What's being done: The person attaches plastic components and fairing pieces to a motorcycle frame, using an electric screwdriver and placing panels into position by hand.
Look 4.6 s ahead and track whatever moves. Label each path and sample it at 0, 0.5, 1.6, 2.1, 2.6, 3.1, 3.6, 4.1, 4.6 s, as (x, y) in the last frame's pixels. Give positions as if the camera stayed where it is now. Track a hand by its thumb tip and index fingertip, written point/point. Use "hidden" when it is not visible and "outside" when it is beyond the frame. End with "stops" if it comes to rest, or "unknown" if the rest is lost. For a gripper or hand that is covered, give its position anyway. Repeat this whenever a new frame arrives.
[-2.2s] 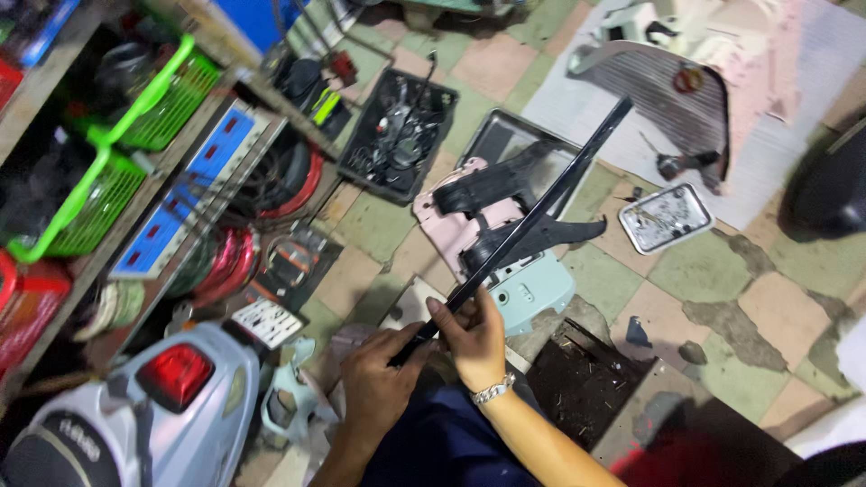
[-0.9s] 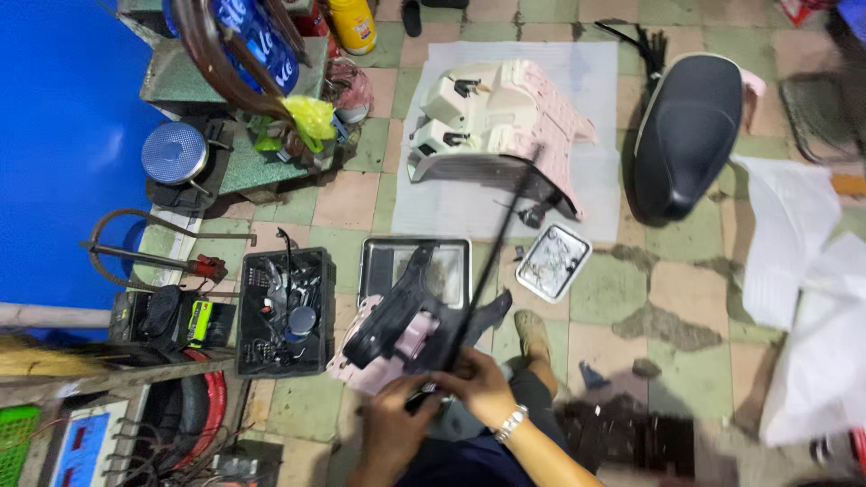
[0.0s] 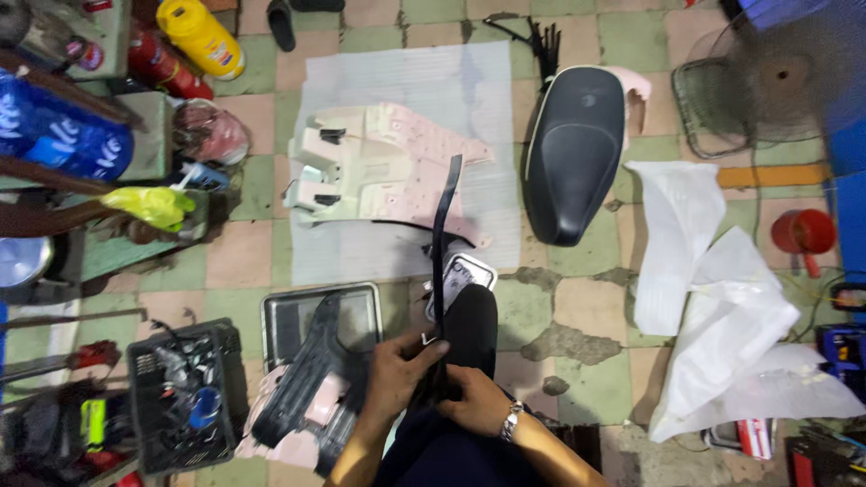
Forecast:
long black trim strip: (438, 268) (463, 135) (659, 90) (659, 90) hidden hidden hidden hidden hidden
pink and mint scooter floorboard fairing: (386, 169) (386, 169) (386, 169) (386, 169) (386, 169) (386, 169) (365, 112) (326, 54) (332, 56)
left hand: (442, 348)/(439, 343) (470, 189)/(466, 192) (607, 136)/(599, 141) (559, 46)/(553, 58) (478, 55)/(483, 61) (403, 106)/(406, 108) (386, 127)/(386, 136) (368, 60)/(373, 70) (416, 106)/(419, 100)
right hand: (440, 406)/(437, 388) (450, 239)/(450, 242) (595, 166)/(598, 166) (562, 44)/(558, 46) (489, 34)/(486, 40) (407, 45)/(407, 49) (363, 67)/(360, 72) (339, 85)/(325, 80) (333, 71)/(331, 69)

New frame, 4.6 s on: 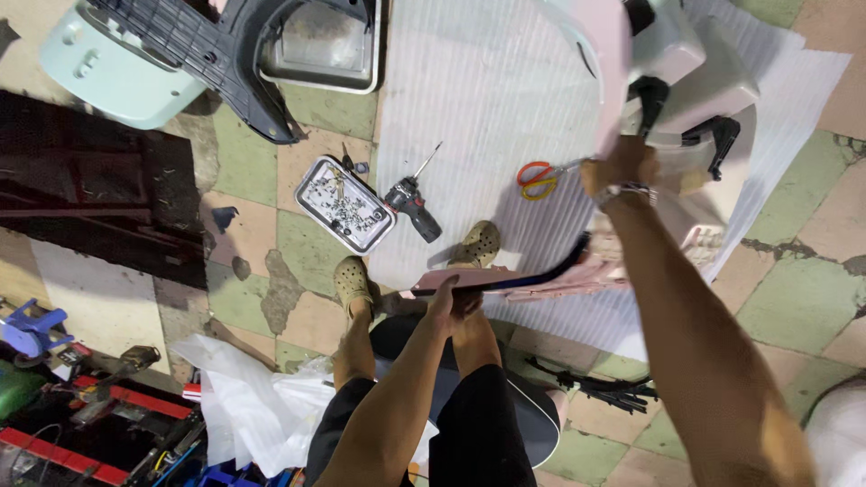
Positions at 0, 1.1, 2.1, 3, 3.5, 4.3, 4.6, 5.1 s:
pink and mint scooter floorboard fairing: (649, 183) (660, 219) (658, 138) (640, 160) (648, 121) (653, 142) (660, 125) (572, 51)
left hand: (456, 275)/(470, 283) (474, 240)/(475, 236) (511, 250)/(506, 232) (484, 273)/(481, 258) (461, 288)/(443, 259) (455, 165)/(432, 123) (460, 180)/(437, 141) (385, 279)/(362, 265)
right hand: (595, 170)/(615, 162) (684, 287)/(706, 274) (733, 275)/(761, 264) (496, 287)/(491, 280) (498, 263)/(484, 265) (560, 263)/(536, 275) (582, 274)/(575, 283) (591, 256)/(589, 240)

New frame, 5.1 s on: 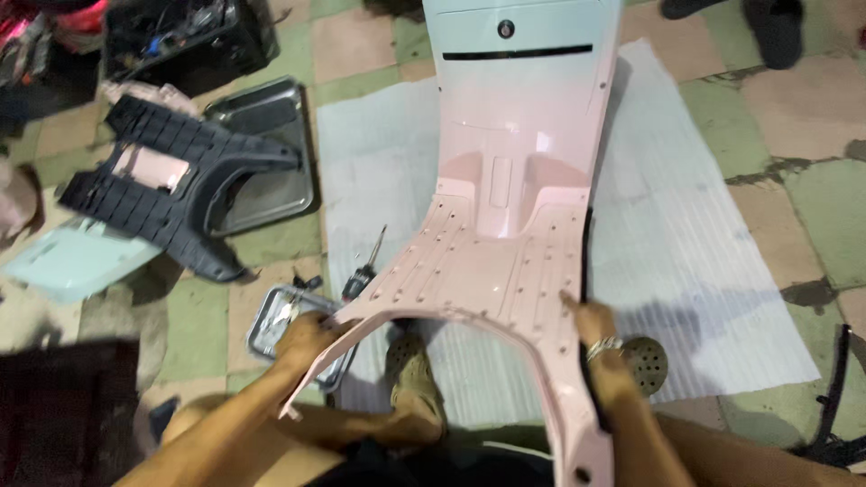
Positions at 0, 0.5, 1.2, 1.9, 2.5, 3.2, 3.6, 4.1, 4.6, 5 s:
pink and mint scooter floorboard fairing: (503, 183) (510, 197) (543, 191) (566, 198) (575, 200) (558, 182) (545, 202) (500, 233) (523, 243) (523, 243)
scissors with red and yellow handles: (502, 188) (502, 188) (502, 188) (502, 188) (471, 190) (330, 162) stops
left hand: (352, 328)/(333, 330) (375, 312)/(390, 313) (534, 331)/(549, 327) (476, 272)/(476, 277) (480, 218)/(474, 222) (477, 222)/(483, 222) (465, 227)/(472, 225) (442, 276)/(442, 279) (377, 343)/(382, 345) (370, 329)/(377, 331)
right hand: (574, 306)/(566, 294) (638, 273)/(608, 269) (615, 239)/(591, 233) (517, 325)/(535, 318) (630, 254)/(649, 244) (595, 265)/(603, 254) (588, 287)/(590, 279) (563, 306)/(567, 309) (412, 403)/(408, 383) (397, 370)/(396, 363)

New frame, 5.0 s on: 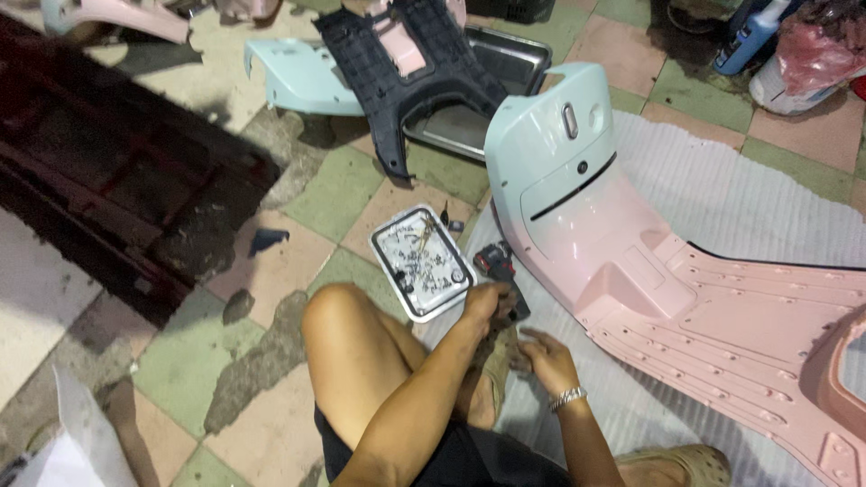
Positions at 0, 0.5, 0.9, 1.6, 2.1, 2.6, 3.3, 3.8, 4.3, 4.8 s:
left hand: (507, 284)/(512, 289) (514, 297)/(521, 295) (480, 309)/(489, 307) outside outside outside outside outside outside outside
right hand: (529, 344)/(523, 333) (532, 315)/(527, 312) (572, 285)/(562, 280) outside outside outside outside outside outside outside

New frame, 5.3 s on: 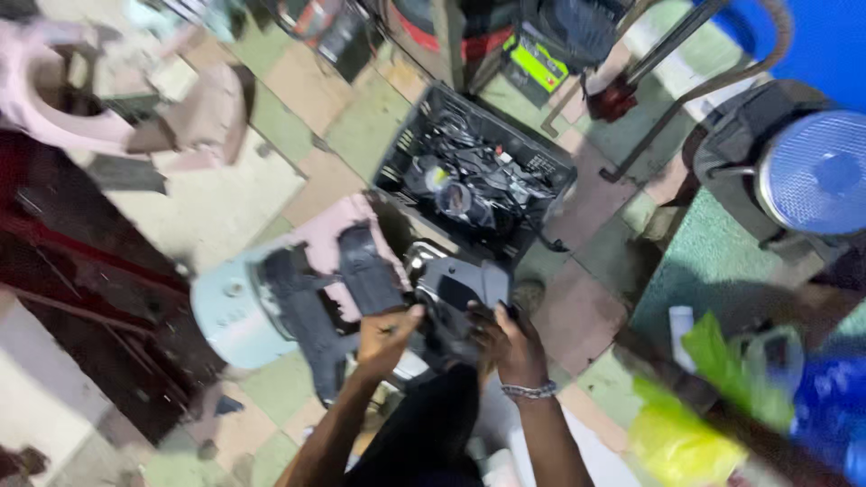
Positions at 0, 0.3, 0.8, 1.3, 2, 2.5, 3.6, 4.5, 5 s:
black plastic footrest piece: (422, 318) (371, 365) outside (308, 428) outside outside outside outside outside
black plastic footrest piece: (480, 284) (443, 330) (394, 472) outside outside outside outside outside outside
left hand: (412, 317)/(402, 340) (386, 378)/(390, 355) outside/(323, 470) (328, 426)/(334, 371) outside outside outside outside outside
right hand: (499, 310)/(487, 303) (485, 362)/(460, 345) outside outside outside outside outside outside outside

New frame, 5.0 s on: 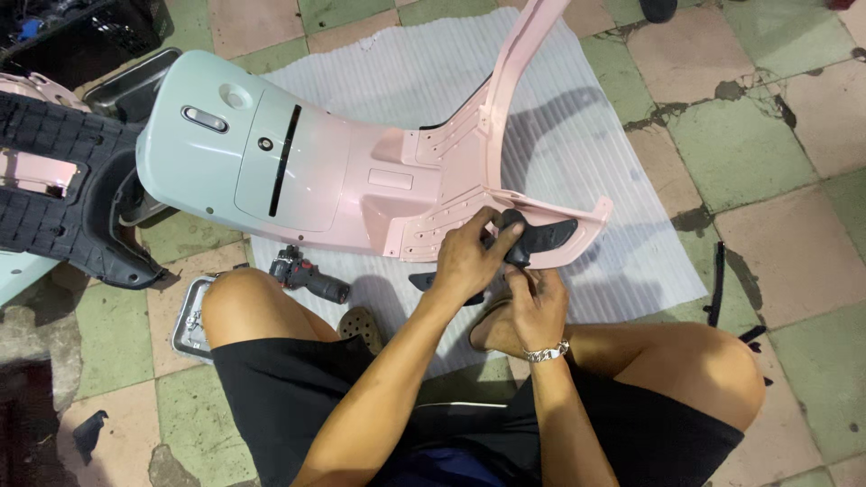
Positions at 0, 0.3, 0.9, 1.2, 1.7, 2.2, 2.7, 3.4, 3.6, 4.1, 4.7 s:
pink and mint scooter floorboard fairing: (390, 179) (390, 179) (390, 179) (390, 179) (390, 179) (390, 179) (390, 179) (324, 180) (330, 157) (389, 154) (435, 170)
black plastic footrest piece: (436, 284) (430, 268) (432, 255) (428, 255) (429, 258) (427, 293) (425, 318) (438, 297) (439, 293) (436, 285) (407, 308)
black plastic footrest piece: (533, 237) (532, 229) (534, 226) (536, 228) (541, 228) (422, 234) (405, 261) (400, 255) (405, 245) (422, 230) (395, 261)
left hand: (516, 229)/(500, 225) (515, 272)/(507, 217) (520, 261)/(509, 214) (520, 265)/(510, 214) (519, 263)/(514, 217) (413, 247)/(416, 252) (398, 274)/(412, 279) (399, 259)/(412, 258) (404, 254)/(415, 250) (416, 239)/(429, 240) (384, 236)/(389, 242)
right hand: (517, 272)/(519, 251) (533, 282)/(521, 253) (529, 277)/(519, 254) (528, 280)/(523, 251) (527, 276)/(523, 251) (503, 270)/(517, 246) (580, 240)/(636, 201) (510, 295)/(475, 239) (503, 336)/(471, 274) (465, 376)/(452, 321) (334, 232)/(364, 224)

